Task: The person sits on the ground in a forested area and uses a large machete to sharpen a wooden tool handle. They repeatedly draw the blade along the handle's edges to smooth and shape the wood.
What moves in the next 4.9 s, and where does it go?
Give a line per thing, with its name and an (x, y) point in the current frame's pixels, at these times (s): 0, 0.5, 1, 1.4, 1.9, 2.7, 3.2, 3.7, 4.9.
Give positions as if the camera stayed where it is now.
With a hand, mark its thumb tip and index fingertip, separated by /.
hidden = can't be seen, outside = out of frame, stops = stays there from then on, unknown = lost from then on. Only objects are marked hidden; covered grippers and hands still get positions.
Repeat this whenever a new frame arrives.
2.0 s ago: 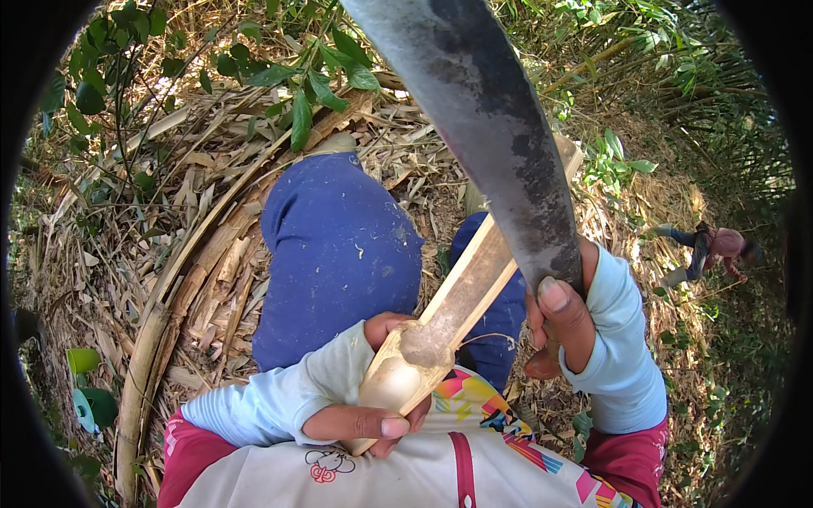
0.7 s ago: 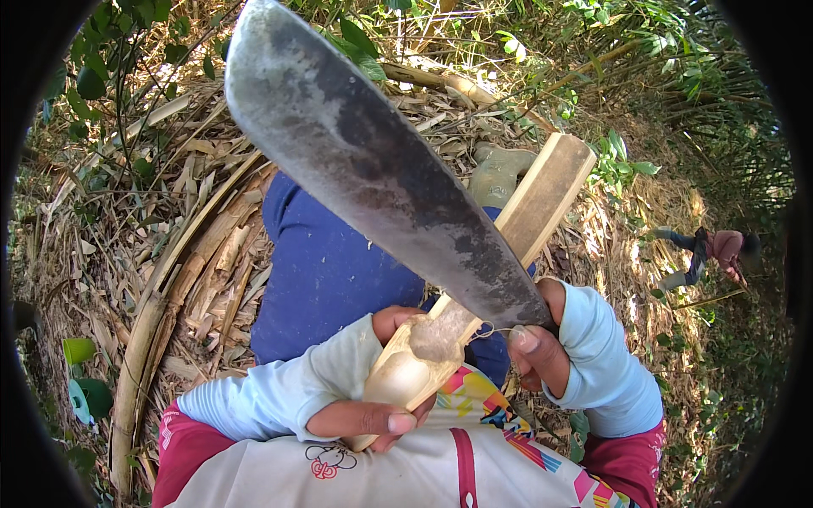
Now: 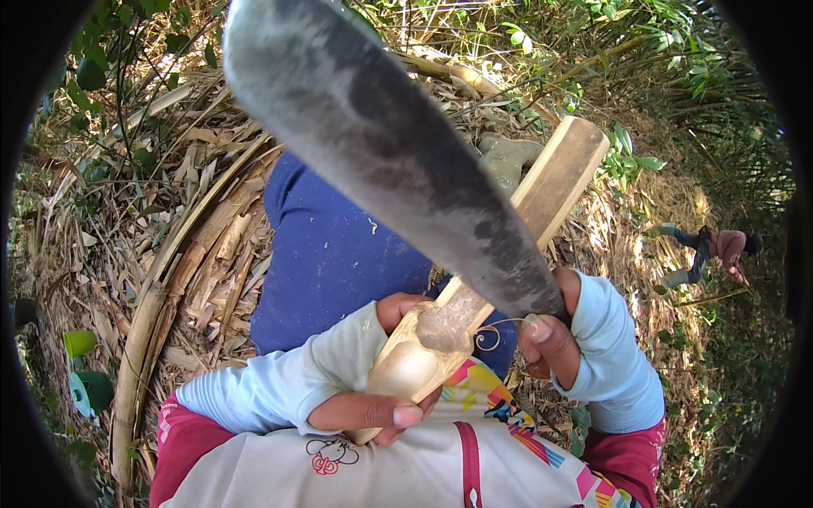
large machete: (426, 178) (513, 158) (377, 237) (474, 166) (561, 135) (525, 152) (441, 180) (400, 221) (563, 151)
carved bamboo handle piece: (467, 300) (482, 285) (496, 262) (480, 285) (492, 268) (488, 277) (478, 293) (510, 251) (501, 275)
left hand: (426, 416)/(445, 317) (417, 427)/(449, 310) (428, 415)/(453, 315) (425, 414)/(448, 313) (433, 409)/(446, 312) (437, 408)/(448, 316) (438, 406)/(443, 317) (438, 407)/(447, 316) (424, 420)/(460, 310)
right hand: (513, 335)/(523, 329) (549, 299)/(537, 290) (506, 345)/(518, 334) (546, 310)/(544, 310) (584, 257)/(573, 270) (541, 294)/(537, 292) (520, 319)/(540, 319) (515, 329)/(532, 324) (586, 265)/(578, 279)

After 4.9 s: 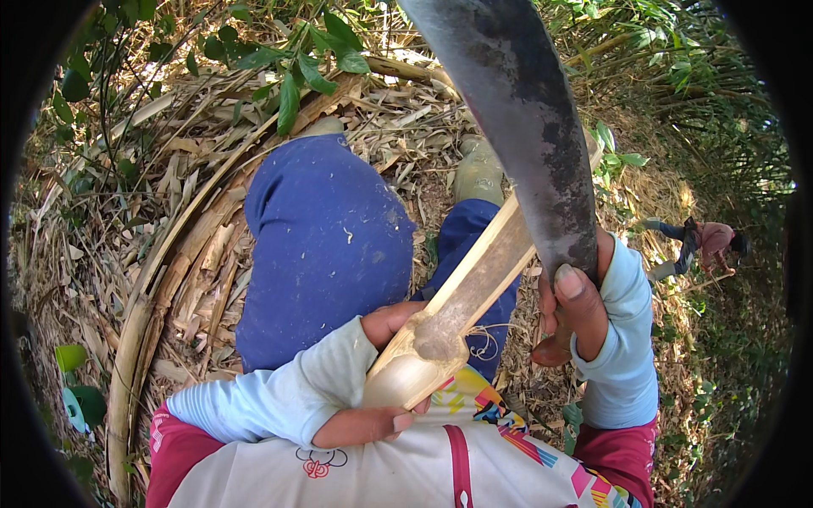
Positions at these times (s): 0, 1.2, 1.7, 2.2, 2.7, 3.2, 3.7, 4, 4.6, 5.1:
large machete: (540, 152) (388, 213) (385, 225) (511, 163) (572, 150) (633, 151) (612, 163) (450, 172) (424, 180) (394, 208)
carved bamboo handle piece: (480, 279) (499, 246) (496, 251) (477, 284) (479, 274) (486, 259) (480, 266) (471, 286) (465, 294) (494, 252)
left hand: (409, 426)/(441, 316) (412, 416)/(442, 318) (417, 412)/(443, 316) (414, 413)/(445, 317) (411, 421)/(455, 322) (425, 413)/(446, 321) (430, 401)/(443, 317) (408, 425)/(449, 300) (428, 410)/(446, 332) (428, 408)/(446, 329)
right hand: (565, 267)/(559, 281) (505, 320)/(516, 318) (503, 325)/(517, 327) (540, 293)/(540, 301) (576, 257)/(555, 268) (619, 237)/(586, 237) (600, 257)/(572, 259) (526, 305)/(531, 303) (508, 307)/(519, 305) (498, 316)/(516, 314)

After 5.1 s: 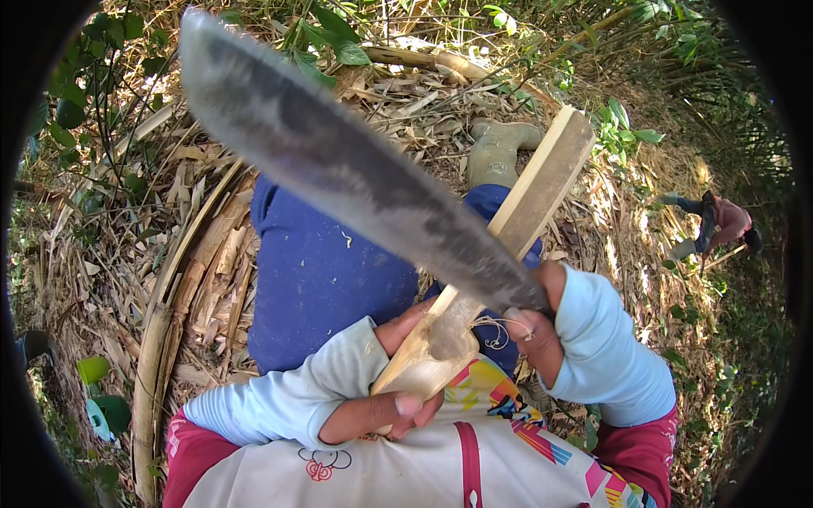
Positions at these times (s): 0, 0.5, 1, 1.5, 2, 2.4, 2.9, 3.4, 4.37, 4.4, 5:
large machete: (394, 203) (374, 226) (389, 213) (380, 226) (377, 237) (417, 194) (551, 165) (464, 198) (488, 234) (488, 235) (495, 236)
carved bamboo handle piece: (502, 244) (493, 253) (502, 249) (497, 254) (494, 260) (470, 299) (484, 277) (474, 291) stops
left hand: (435, 413)/(456, 327) (439, 404)/(452, 300) (445, 404)/(452, 298) (444, 404)/(453, 300) (444, 403)/(456, 306) (441, 405)/(457, 304) (445, 410)/(459, 300) (445, 407)/(456, 305) (442, 405)/(461, 316) stops
right hand: (510, 313)/(529, 310) (502, 318)/(524, 318) (508, 321)/(521, 318) (507, 321)/(525, 320) (506, 324)/(532, 324) (509, 325)/(532, 322) (572, 277)/(564, 297) (537, 320)/(540, 322) (572, 334)/(587, 341) (574, 333)/(588, 341) (569, 348)/(589, 347)

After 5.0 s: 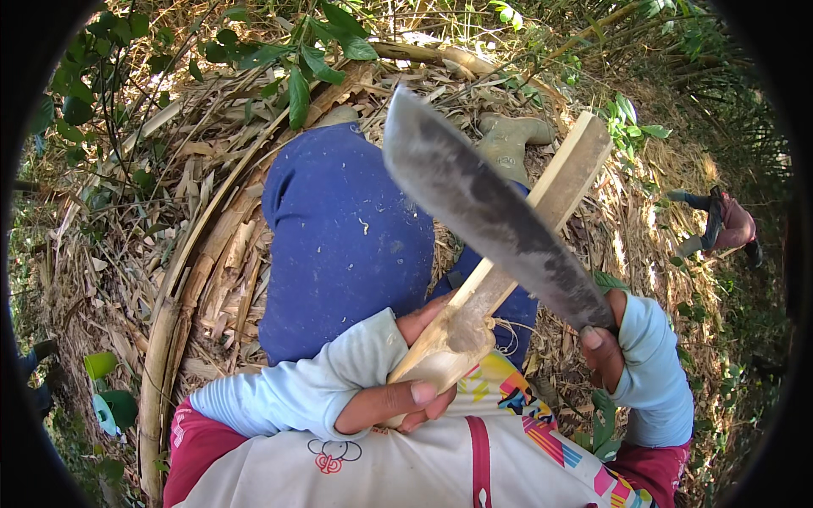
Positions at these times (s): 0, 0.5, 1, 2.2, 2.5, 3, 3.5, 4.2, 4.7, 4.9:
large machete: (506, 229) (514, 237) (506, 263) (522, 301) (537, 293) (553, 281) (593, 230) (557, 286) (544, 313) (611, 277)
carved bamboo handle piece: (489, 283) (489, 281) (487, 290) (510, 255) (513, 243) (487, 285) (499, 263) (484, 271) (497, 246) (483, 264)
left hand: (458, 393)/(477, 306) (456, 393)/(474, 306) (456, 392)/(477, 313) (452, 389)/(479, 323) (454, 388)/(479, 318) (454, 393)/(476, 333) (451, 396)/(476, 333) (446, 389)/(474, 324) (450, 395)/(464, 356) (447, 389)/(479, 319)
right hand: (578, 340)/(598, 340) (586, 338)/(604, 342) (587, 340)/(609, 345) (597, 360)/(618, 357) (603, 363)/(625, 361) (614, 363)/(636, 353) (624, 331)/(632, 342) (607, 356)/(623, 360) (604, 365)/(622, 361) (616, 359)/(628, 353)

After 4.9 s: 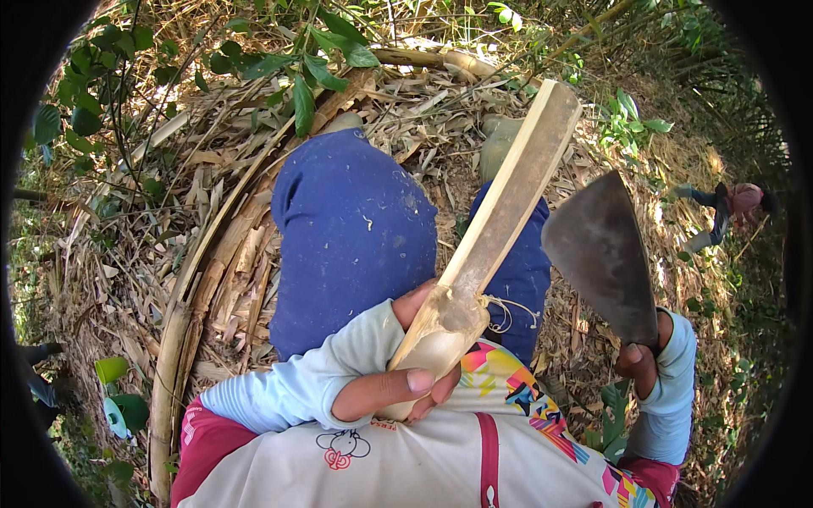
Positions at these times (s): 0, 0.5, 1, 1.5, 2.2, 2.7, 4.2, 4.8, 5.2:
large machete: (612, 269) (556, 297) (578, 150) (513, 141) (542, 159) (572, 151) (394, 426) (380, 415) (380, 402)
carved bamboo handle piece: (480, 257) (462, 254) (463, 264) (465, 269) (473, 259) (463, 249) (468, 266) (505, 286) (492, 281)
left hand: (447, 377)/(479, 311) (432, 377)/(466, 308) (448, 388)/(455, 282) (458, 387)/(459, 277) (465, 396)/(457, 268) (428, 395)/(456, 287) (448, 390)/(436, 283) (456, 395)/(438, 317) (444, 402)/(430, 334)
right hand: (620, 351)/(632, 345) (590, 341)/(594, 327) (490, 314)/(516, 266) (505, 294)/(522, 268) (476, 297)/(502, 238) (475, 287)/(496, 244) (543, 373)/(538, 354) (527, 381)/(515, 346) (506, 376)/(502, 335)

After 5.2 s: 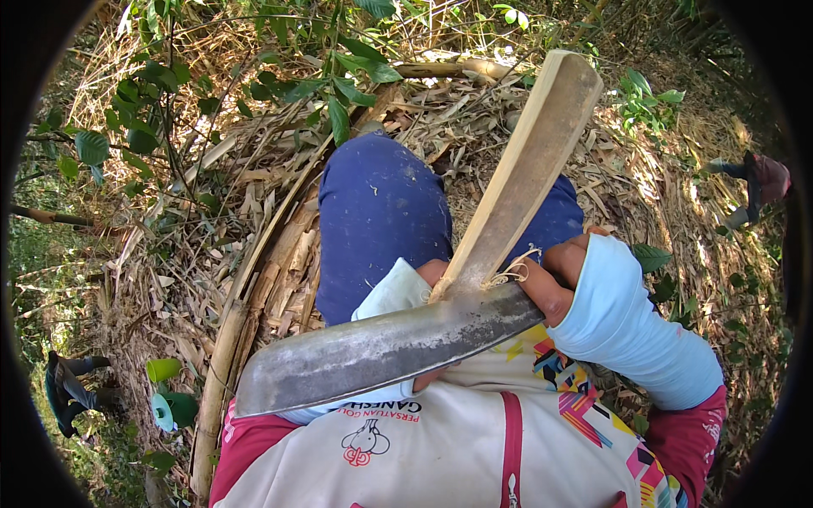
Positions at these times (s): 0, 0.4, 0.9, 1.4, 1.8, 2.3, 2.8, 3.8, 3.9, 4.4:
large machete: (413, 343) (407, 315) (515, 110) (493, 113) (522, 109) (518, 97) (495, 104) (638, 244) (619, 243) (608, 214)
carved bamboo handle piece: (499, 222) (470, 212) (434, 208) (434, 207) (438, 210) (447, 215) (461, 223) (400, 209) (399, 207) (417, 205)
left hand: (467, 332)/(455, 279) (474, 311)/(471, 275) (459, 286)/(444, 254) (463, 286)/(461, 238) (452, 299)/(464, 267) (441, 299)/(468, 274) (473, 270)/(462, 238) (456, 319)/(417, 251) (457, 320)/(417, 250) (455, 312)/(427, 263)
right hand: (528, 316)/(517, 274) (514, 303)/(500, 256) (504, 238)/(505, 205) (447, 234)/(472, 186) (459, 243)/(475, 204) (465, 234)/(478, 199) (478, 275)/(483, 228) (560, 304)/(574, 253) (544, 310)/(556, 264) (546, 302)/(556, 279)

